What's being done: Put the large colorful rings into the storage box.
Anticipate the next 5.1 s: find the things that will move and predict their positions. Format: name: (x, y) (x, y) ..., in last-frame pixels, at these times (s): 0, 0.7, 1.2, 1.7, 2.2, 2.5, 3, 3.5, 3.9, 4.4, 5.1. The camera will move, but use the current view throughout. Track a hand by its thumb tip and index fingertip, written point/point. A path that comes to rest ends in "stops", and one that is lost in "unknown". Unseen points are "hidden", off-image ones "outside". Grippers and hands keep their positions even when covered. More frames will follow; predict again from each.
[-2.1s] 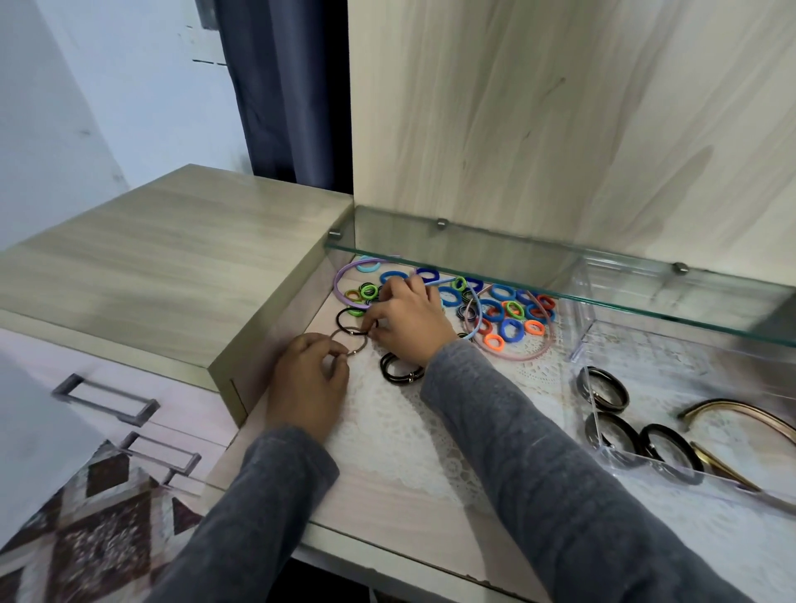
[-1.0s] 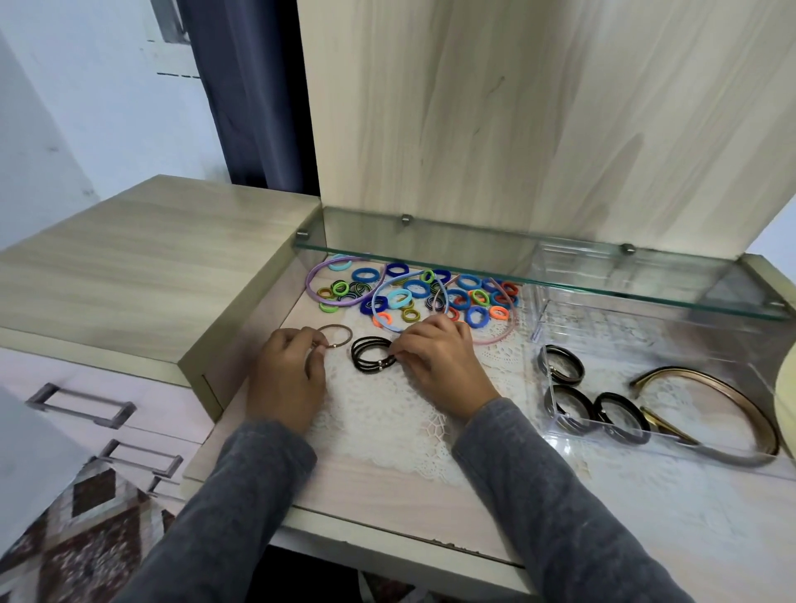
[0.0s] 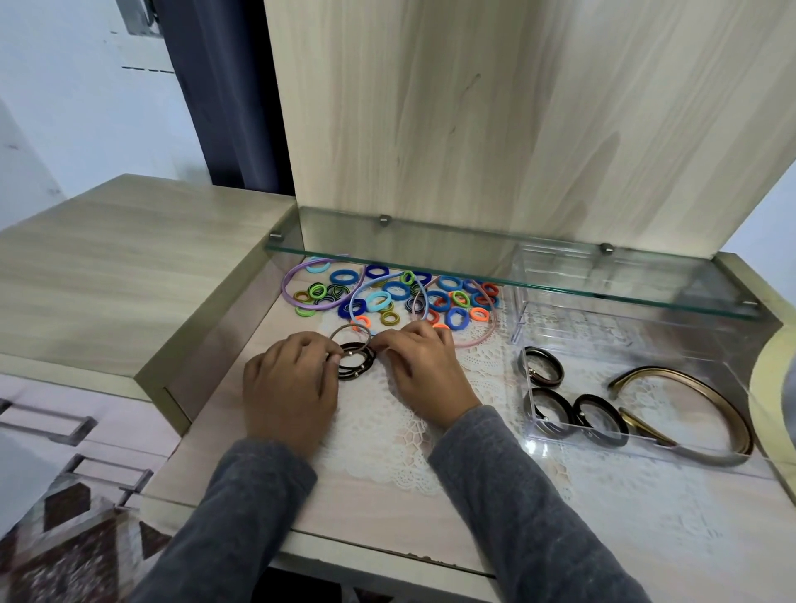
stack of dark bangles: (353, 362) (353, 362) (351, 361) (371, 371) (416, 338) (430, 332) (428, 333) (422, 338) stops
left hand: (325, 360)/(329, 358) (324, 365)/(327, 342) (315, 359)/(295, 324) (311, 367)/(297, 325) (383, 342)/(393, 326) (396, 325)/(402, 322) (415, 330)/(429, 325) (409, 326)/(420, 324) (411, 327)/(425, 326) (415, 332)/(427, 330) (417, 336)/(429, 331)
right hand: (385, 350)/(372, 343) (384, 355)/(374, 346) (371, 360)/(363, 350) (384, 385)/(383, 378) (415, 351)/(420, 358) (427, 346)/(433, 351) (427, 352)/(428, 353) (427, 357)/(428, 354) (424, 359)/(426, 353) (425, 356)/(425, 350) (423, 355)/(425, 344)

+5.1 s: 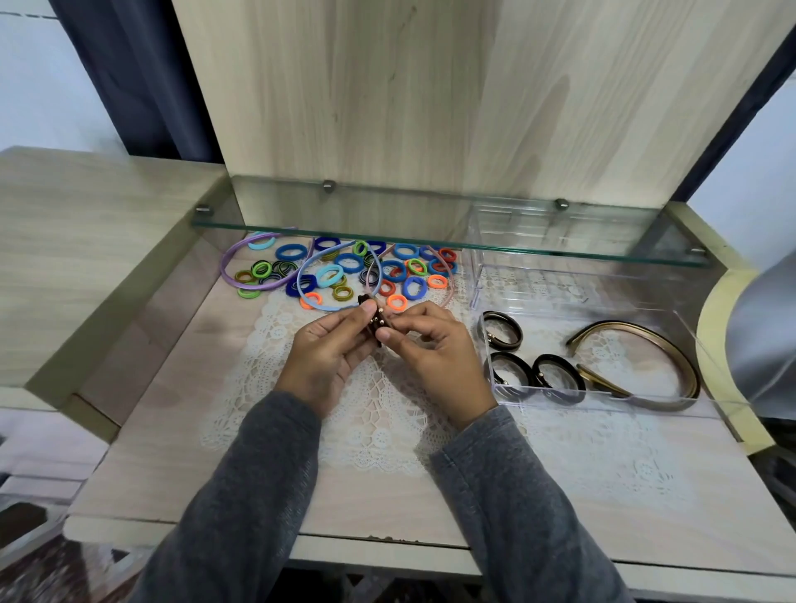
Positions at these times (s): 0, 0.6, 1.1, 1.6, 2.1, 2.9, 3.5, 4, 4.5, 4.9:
stack of dark bangles: (373, 316) (373, 317) (371, 320) (403, 321) (503, 307) (549, 323) (542, 329) stops
left hand: (367, 310)/(381, 303) (365, 306)/(384, 304) (363, 307)/(382, 305) (394, 323)/(405, 320) (499, 306)/(492, 309) (555, 314)/(537, 316) (532, 305)/(527, 297) (541, 308)/(520, 301) (519, 299)/(532, 300) (517, 302)/(525, 302)
right hand: (376, 330)/(377, 317) (377, 335)/(375, 323) (366, 346)/(365, 332) (407, 344)/(406, 334) (519, 338)/(517, 327) (567, 338)/(552, 329) (553, 341)/(535, 329) (556, 341)/(539, 335) (558, 340)/(540, 333) (563, 315)/(564, 303)

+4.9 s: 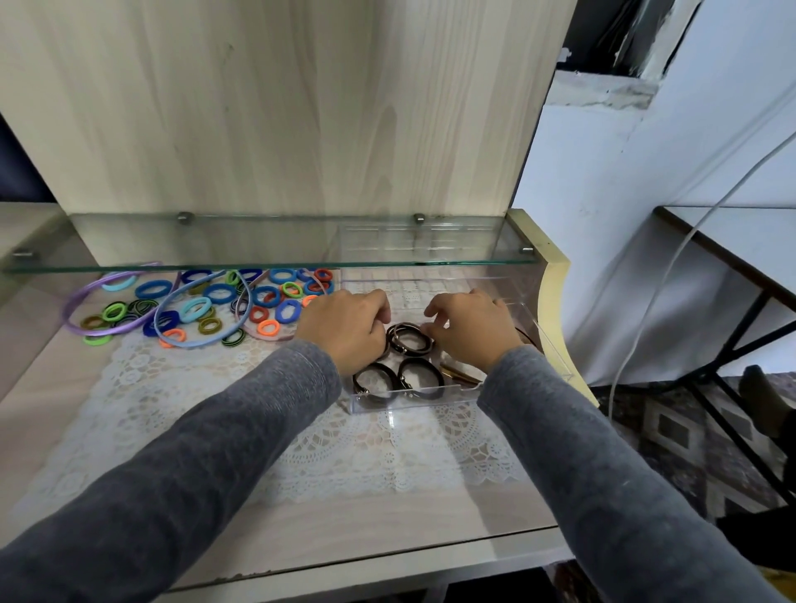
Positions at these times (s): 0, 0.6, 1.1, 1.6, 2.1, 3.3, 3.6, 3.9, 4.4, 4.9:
left hand: (374, 312)/(385, 312) (384, 314)/(393, 312) (386, 322)/(394, 319) (378, 324)/(390, 322) (377, 324)/(392, 322) (377, 324)/(391, 316) (384, 327)/(402, 324) stops
right hand: (422, 319)/(426, 308) (429, 319)/(424, 318) (424, 324)/(421, 322) (416, 324)/(418, 326) (428, 315)/(429, 315) (424, 304)/(415, 306) (421, 301)/(413, 302) (424, 317)/(431, 313) (433, 323)/(431, 313) (430, 329)/(433, 317)

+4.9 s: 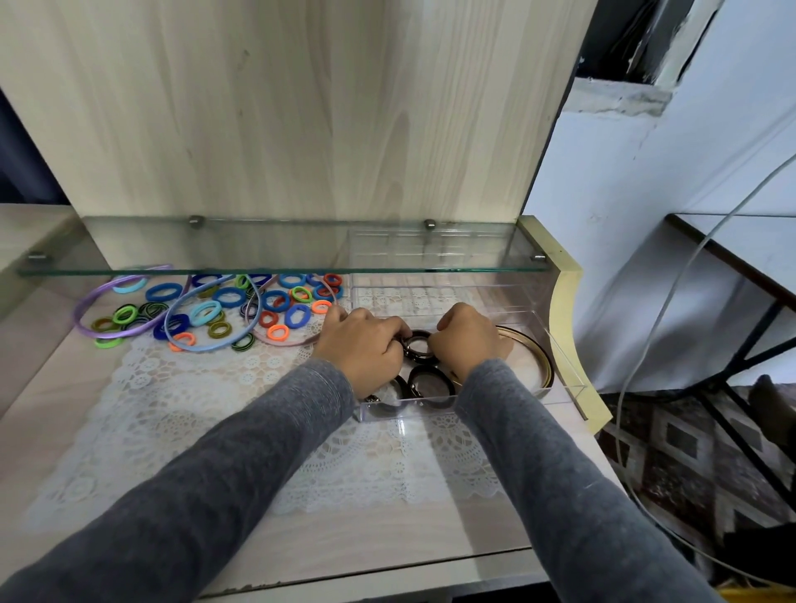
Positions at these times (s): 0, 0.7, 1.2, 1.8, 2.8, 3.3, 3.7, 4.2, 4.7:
left hand: (393, 334)/(413, 327) (392, 332)/(412, 331) (396, 333)/(409, 328) (391, 337)/(407, 342) (400, 340)/(409, 352) (414, 302)/(404, 318) (415, 295)/(404, 314) (414, 317)/(410, 326) (413, 337)/(415, 334)
right hand: (440, 337)/(442, 324) (436, 334)/(439, 325) (435, 337)/(440, 333) (447, 334)/(440, 338) (455, 339)/(427, 340) (449, 340)/(440, 347) (446, 342)/(440, 348) (451, 330)/(442, 341) (444, 339)/(421, 336)

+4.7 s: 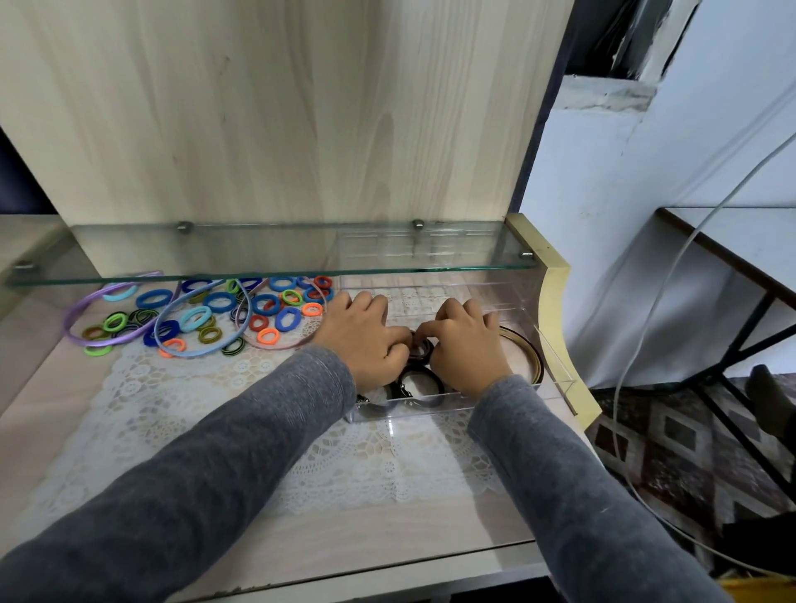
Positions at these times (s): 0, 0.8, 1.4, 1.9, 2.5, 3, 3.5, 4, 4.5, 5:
stack of dark bangles: (415, 349) (417, 349) (404, 361) stops
clear plastic drawer with bangles and headbands: (450, 367) (450, 367) (450, 367) (450, 367) (450, 367) (446, 370) (449, 370) (450, 362) (452, 345) (448, 334)
left hand: (402, 337)/(406, 334) (397, 336)/(402, 330) (399, 330)/(395, 324) (397, 330)/(394, 326) (347, 350)/(361, 328) (360, 379)/(349, 331) (373, 404)/(346, 348) (367, 399)/(346, 345) (367, 377)/(343, 321) (366, 363)/(343, 313)
right hand: (434, 338)/(412, 335) (437, 341)/(419, 338) (431, 338)/(428, 343) (431, 339)/(427, 343) (469, 340)/(446, 336) (483, 364)/(488, 349) (483, 394)/(546, 342) (486, 393)/(549, 335) (492, 375)/(558, 316) (488, 360)/(548, 303)

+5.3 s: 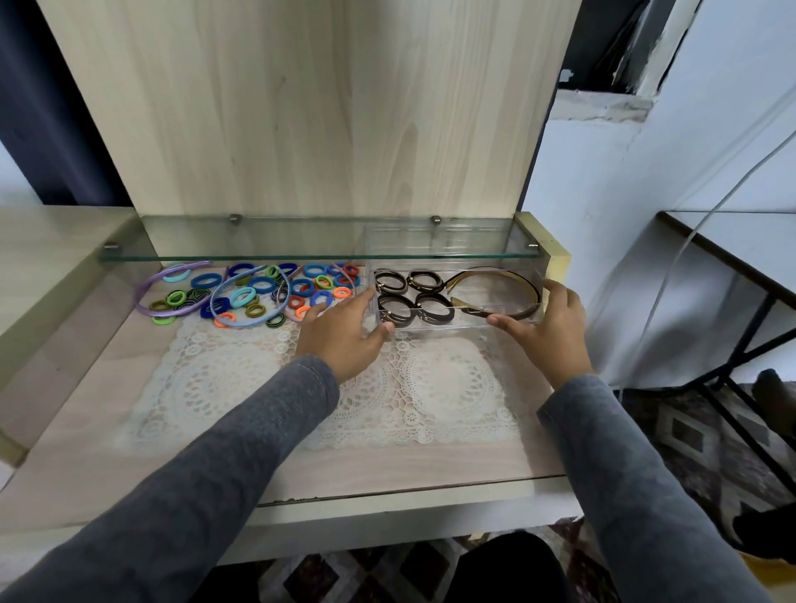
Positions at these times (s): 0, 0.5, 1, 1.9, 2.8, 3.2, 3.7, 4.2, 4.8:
clear plastic drawer with bangles and headbands: (458, 298) (451, 274) (447, 263) stops
empty clear plastic drawer: (447, 282) (447, 282) (447, 282) (444, 291) (452, 315) (451, 318) (453, 326) (457, 341) (460, 347)
left hand: (391, 318)/(371, 282) (386, 296)/(367, 294) (383, 286)/(361, 284) (378, 293)/(376, 277) (378, 309)/(378, 300) (380, 306)/(370, 293) (377, 321)/(371, 293) (379, 336)/(373, 304) (379, 341)/(374, 312)
right hand: (488, 318)/(540, 279) (475, 291)/(541, 273) (468, 280)/(523, 264) (443, 312)/(454, 292) (468, 338)/(465, 325) (511, 303)/(524, 304) (522, 324)/(528, 312) (531, 338)/(536, 328) (535, 345)/(537, 346)

